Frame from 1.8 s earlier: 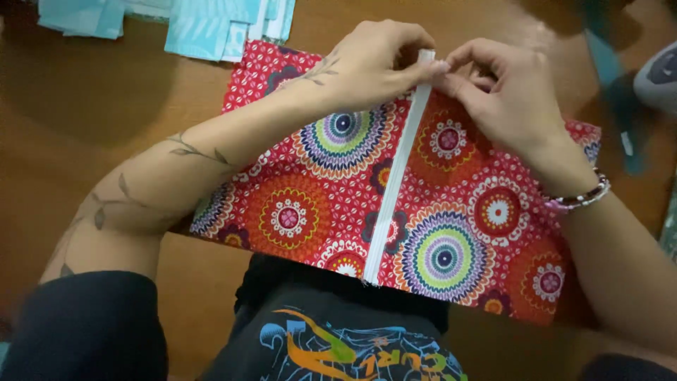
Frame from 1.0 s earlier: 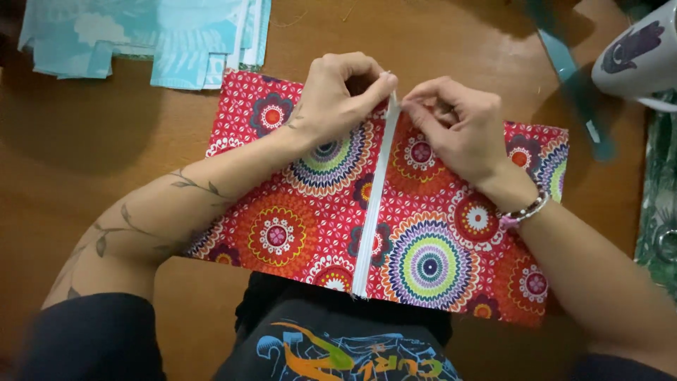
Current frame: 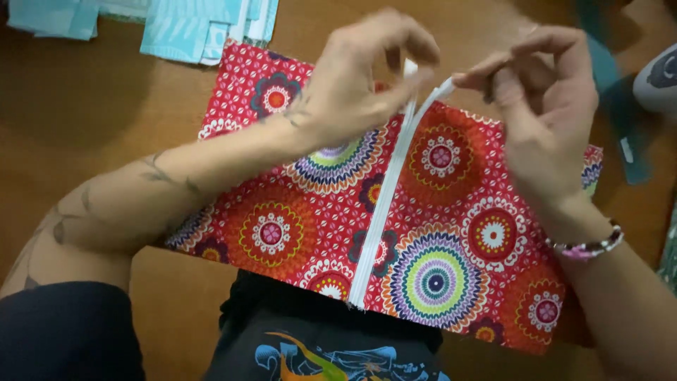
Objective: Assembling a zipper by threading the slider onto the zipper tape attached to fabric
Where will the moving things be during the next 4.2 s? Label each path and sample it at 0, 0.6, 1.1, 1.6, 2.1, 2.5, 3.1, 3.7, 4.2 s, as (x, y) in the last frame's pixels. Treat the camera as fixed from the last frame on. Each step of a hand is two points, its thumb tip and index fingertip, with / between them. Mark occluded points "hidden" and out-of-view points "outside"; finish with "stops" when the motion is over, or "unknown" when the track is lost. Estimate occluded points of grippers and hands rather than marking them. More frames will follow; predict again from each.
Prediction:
metal zipper slider: (491, 89) (466, 100) (475, 88) (468, 103) (461, 104) (470, 73) (443, 65) (440, 71) (429, 74)
left hand: (431, 75)/(432, 61) (457, 126)/(473, 91) (455, 115)/(465, 105) (459, 109)/(458, 107) (458, 125)/(435, 73) (423, 86)/(400, 97) (430, 78)/(427, 90) (427, 78)/(426, 90) (422, 55)/(421, 70)
right hand: (497, 64)/(512, 49) (462, 97)/(501, 78) (471, 97)/(466, 95) (456, 120)/(460, 89) (453, 98)/(460, 96) (466, 63)/(490, 56) (444, 51)/(455, 49) (435, 63)/(442, 63) (437, 65)/(435, 73)

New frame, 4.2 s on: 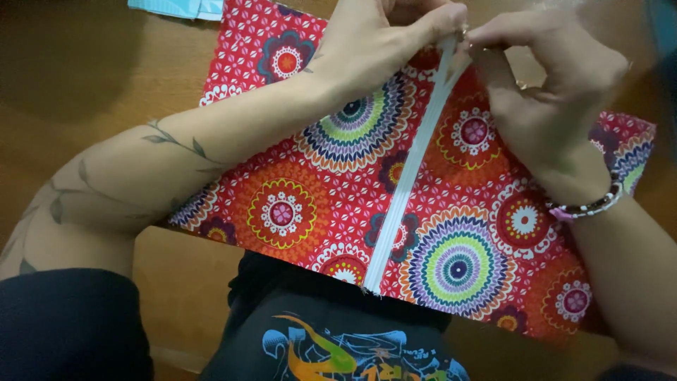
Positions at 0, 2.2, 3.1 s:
metal zipper slider: (468, 37) hidden (430, 57)
left hand: (462, 13)/(457, 32) (456, 26)/(431, 38) (425, 34)/(430, 55)
right hand: (478, 26)/(476, 36) (473, 58)/(465, 62) (446, 70)/(447, 72)

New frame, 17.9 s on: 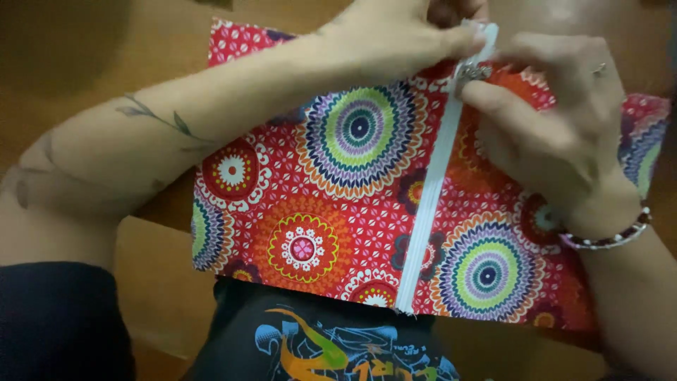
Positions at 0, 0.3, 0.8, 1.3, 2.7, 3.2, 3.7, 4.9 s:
metal zipper slider: (473, 72) (476, 69) (485, 70) (466, 75) hidden (478, 224) (558, 119) (522, 106)
left hand: (489, 32)/(479, 43) (492, 30)/(494, 28) (494, 42)/(496, 34) (474, 43)/(472, 34) unknown
right hand: (479, 89)/(469, 92) (479, 76)/(466, 75) (485, 45)/(460, 68) (389, 288)/(376, 277) (397, 315)/(394, 313) (486, 235)/(480, 226) (566, 102)/(558, 99) (542, 93)/(545, 88)

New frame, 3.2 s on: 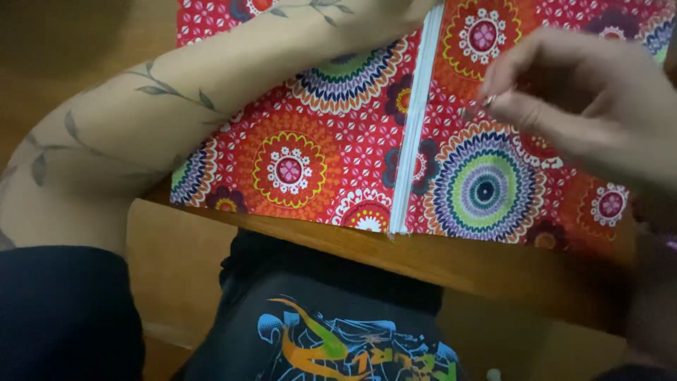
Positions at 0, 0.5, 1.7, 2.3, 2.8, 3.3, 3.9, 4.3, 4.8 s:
red patterned fabric with white zipper: hidden hidden (430, 80) (425, 121) stops
metal zipper slider: (484, 104) outside outside outside outside outside outside outside outside
right hand: (494, 114)/(487, 107) outside outside outside outside outside outside outside outside

